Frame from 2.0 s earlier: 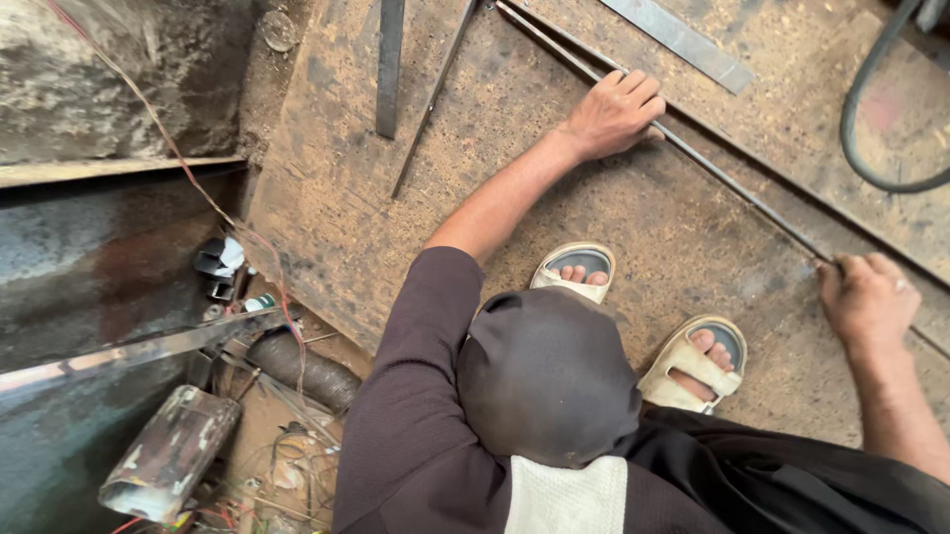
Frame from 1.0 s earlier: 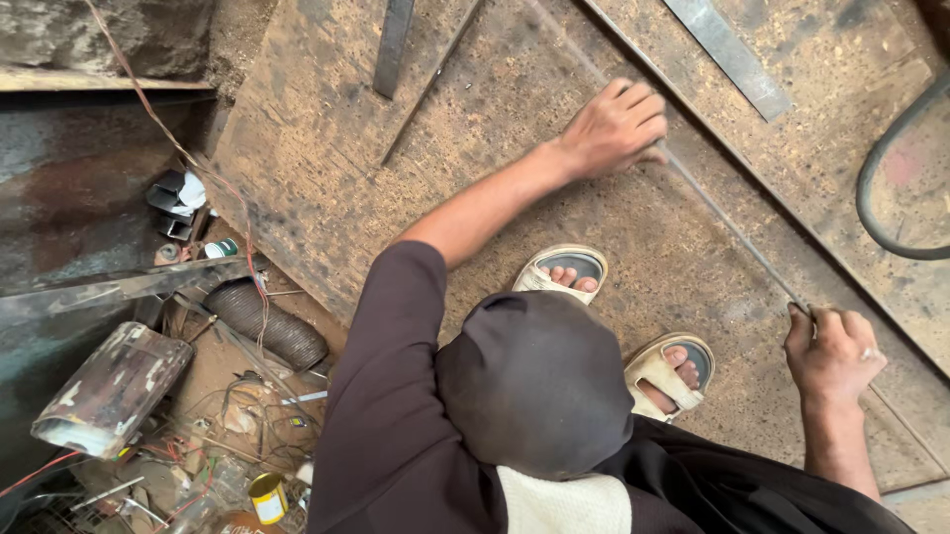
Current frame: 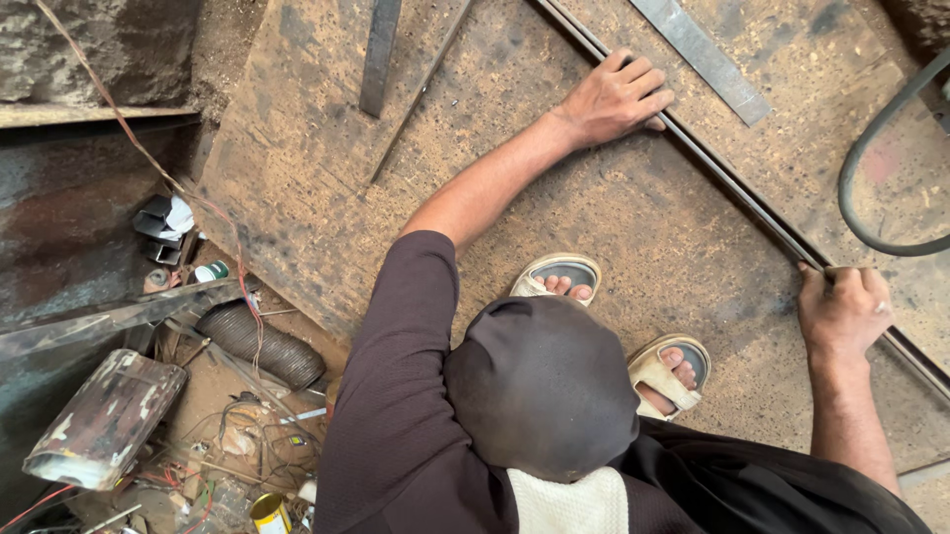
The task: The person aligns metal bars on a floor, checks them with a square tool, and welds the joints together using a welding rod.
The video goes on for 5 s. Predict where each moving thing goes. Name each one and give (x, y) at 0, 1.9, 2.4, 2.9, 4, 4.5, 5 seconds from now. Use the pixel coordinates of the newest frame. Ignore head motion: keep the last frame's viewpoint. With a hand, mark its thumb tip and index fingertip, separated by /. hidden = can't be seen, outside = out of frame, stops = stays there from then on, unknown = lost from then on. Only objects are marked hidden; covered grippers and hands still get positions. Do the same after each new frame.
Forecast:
long thin metal bar: (742, 193) (740, 222) (703, 205) (694, 212) (801, 262) stops
short flat steel bar with a weld spot: hidden hidden hidden hidden (866, 377) (897, 395) (575, 198)
right hand: (817, 279)/(829, 290) (797, 326)/(831, 317) (817, 331)/(824, 339) (795, 328)/(798, 335) (811, 401)/(817, 415) (873, 405)/(908, 421) (605, 200)/(612, 184)

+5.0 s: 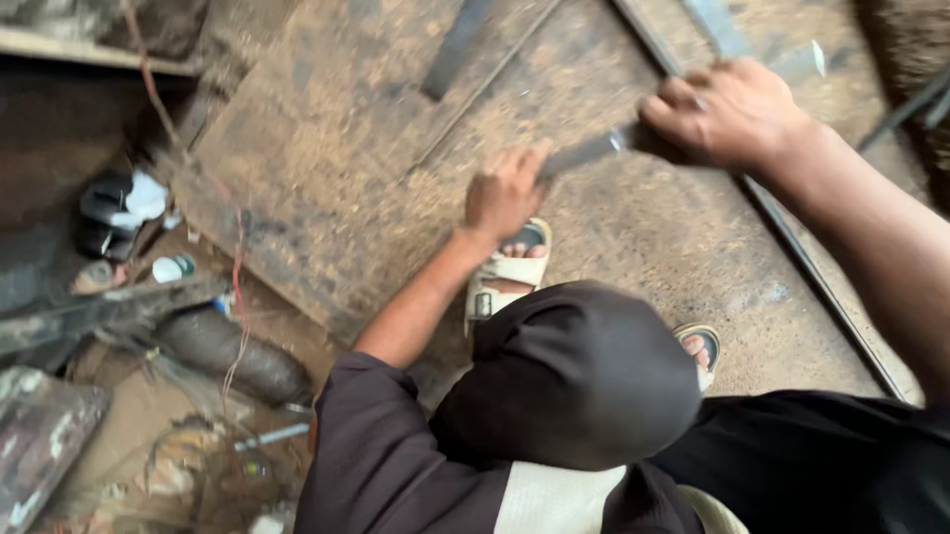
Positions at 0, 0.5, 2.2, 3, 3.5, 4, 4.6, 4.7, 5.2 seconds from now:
short flat steel bar with a weld spot: (616, 141) (543, 113) (571, 171) (579, 39) (578, 40) (590, 36) (574, 28) stops
left hand: (560, 178)/(552, 140) (529, 174)/(512, 168) (558, 225)/(550, 227) (559, 108)/(550, 117) (553, 104)/(552, 113) (558, 109)/(533, 92) (544, 94)/(531, 93) (544, 93)/(532, 94) (539, 90)/(522, 84)
right hand: (657, 134)/(663, 114) (568, 103)/(557, 62) outside outside outside outside outside outside outside

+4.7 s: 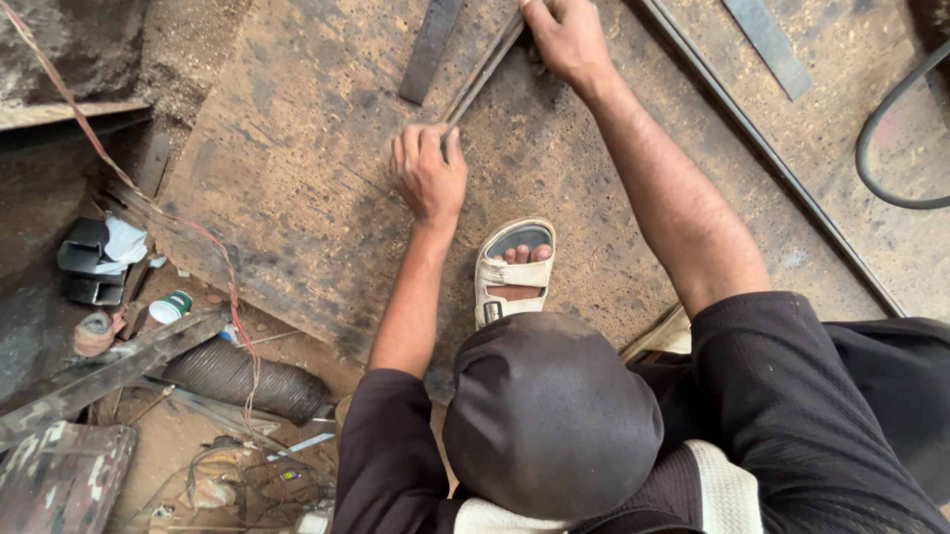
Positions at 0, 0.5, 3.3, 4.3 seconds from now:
short flat steel bar with a weld spot: (487, 71) (489, 68) (440, 123) (429, 136)
dark flat metal strip: (432, 44) (432, 44) (432, 44) (442, 91)
left hand: (456, 130)/(444, 130) (455, 123)/(438, 115) (404, 190)/(387, 190) (396, 191)/(380, 188)

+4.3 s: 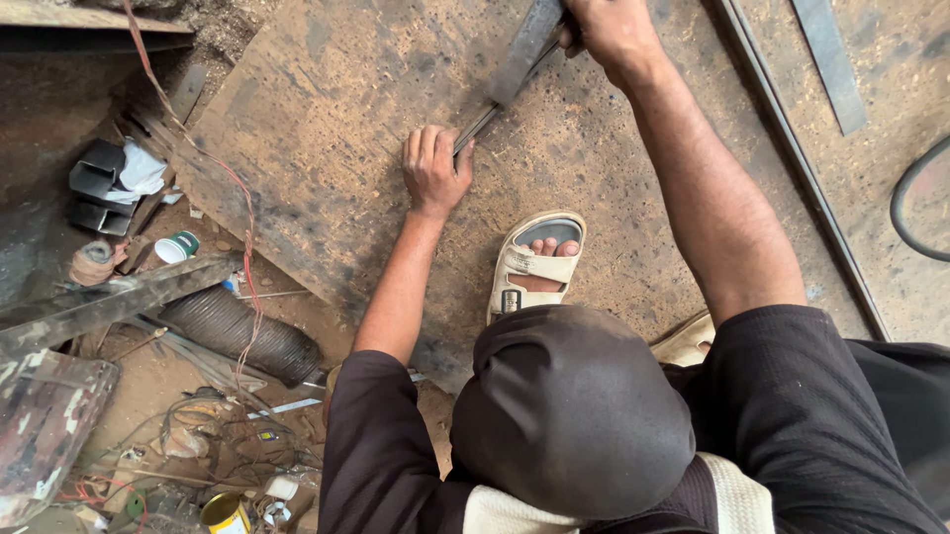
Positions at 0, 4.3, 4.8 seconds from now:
short flat steel bar with a weld spot: (517, 88) outside outside
dark flat metal strip: (528, 47) hidden outside
right hand: outside/(559, 5) (930, 87)/outside (906, 77)/(926, 73)

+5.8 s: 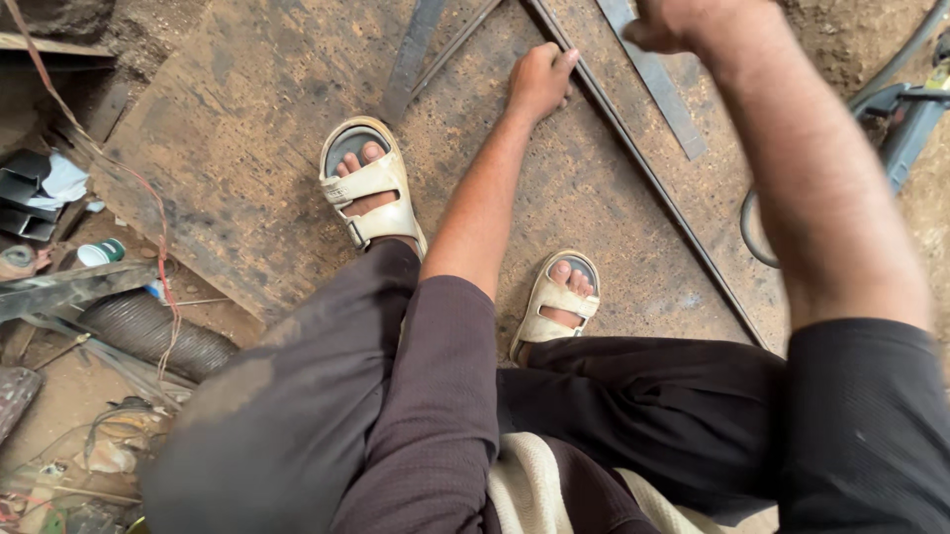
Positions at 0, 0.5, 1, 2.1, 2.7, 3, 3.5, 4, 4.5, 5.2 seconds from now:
right hand: (623, 44)/(642, 15) (602, 97)/(618, 109) (598, 95)/(622, 108) (595, 94)/(606, 84) (590, 90)/(607, 83) (592, 89)/(614, 96) (593, 85)/(619, 94) (576, 102)/(612, 87) (591, 91)/(613, 99) (593, 94)/(617, 107)

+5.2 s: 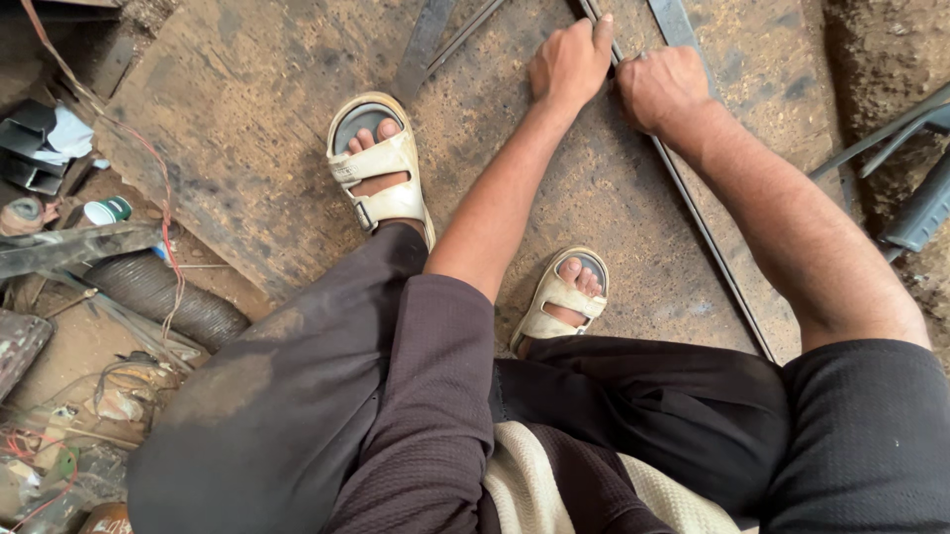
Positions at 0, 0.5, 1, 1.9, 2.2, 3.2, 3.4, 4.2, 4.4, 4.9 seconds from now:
long thin metal bar: (677, 181) (680, 180) (683, 180) (676, 166) (671, 165) (648, 138) (656, 142) stops
welding electrode holder with rod: (925, 205) (925, 205) (925, 205) (933, 168) outside (696, 133) (717, 126) (675, 184) (669, 183) (668, 181)
right hand: (632, 83)/(655, 99) (630, 84)/(655, 95) (632, 89)/(662, 91) (876, 169)/outside (934, 179)/outside (651, 204)/(741, 112) (687, 189)/(761, 100) (654, 247)/(709, 184) stops

